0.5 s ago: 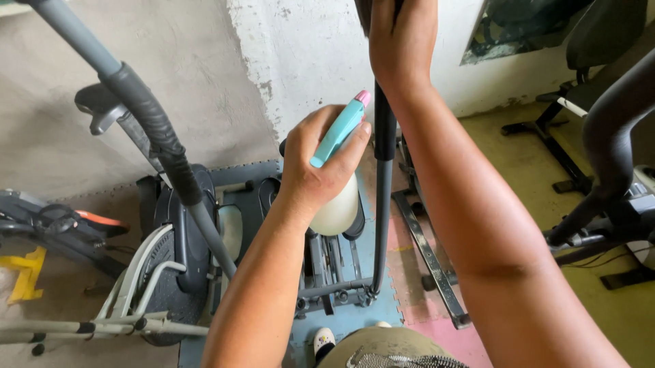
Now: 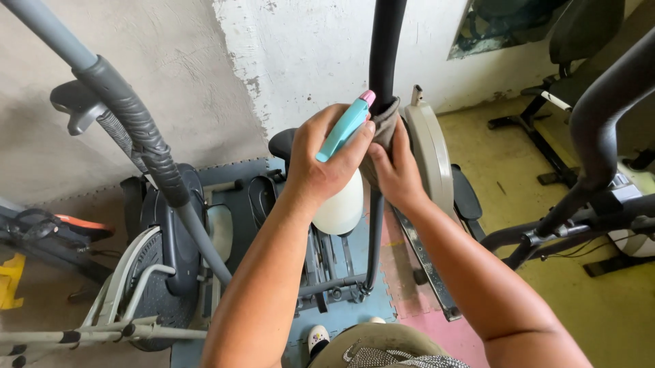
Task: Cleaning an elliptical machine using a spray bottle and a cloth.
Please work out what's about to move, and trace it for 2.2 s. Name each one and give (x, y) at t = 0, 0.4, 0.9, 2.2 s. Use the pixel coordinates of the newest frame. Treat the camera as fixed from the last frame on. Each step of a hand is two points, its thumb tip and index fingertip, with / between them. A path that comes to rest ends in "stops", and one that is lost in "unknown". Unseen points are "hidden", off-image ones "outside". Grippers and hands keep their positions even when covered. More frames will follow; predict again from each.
white spray bottle with teal and pink nozzle: (338, 182) (332, 181) (325, 194) (149, 315)
gray-brown cloth: (384, 128) (382, 99) (351, 17) (199, 198)
left hand: (368, 125)/(365, 118) (359, 125)/(356, 118) (352, 142)/(349, 134) (159, 266)/(157, 254)
right hand: (378, 140)/(398, 109) (373, 139)/(379, 99) (370, 42)/(350, 4) (196, 228)/(178, 210)

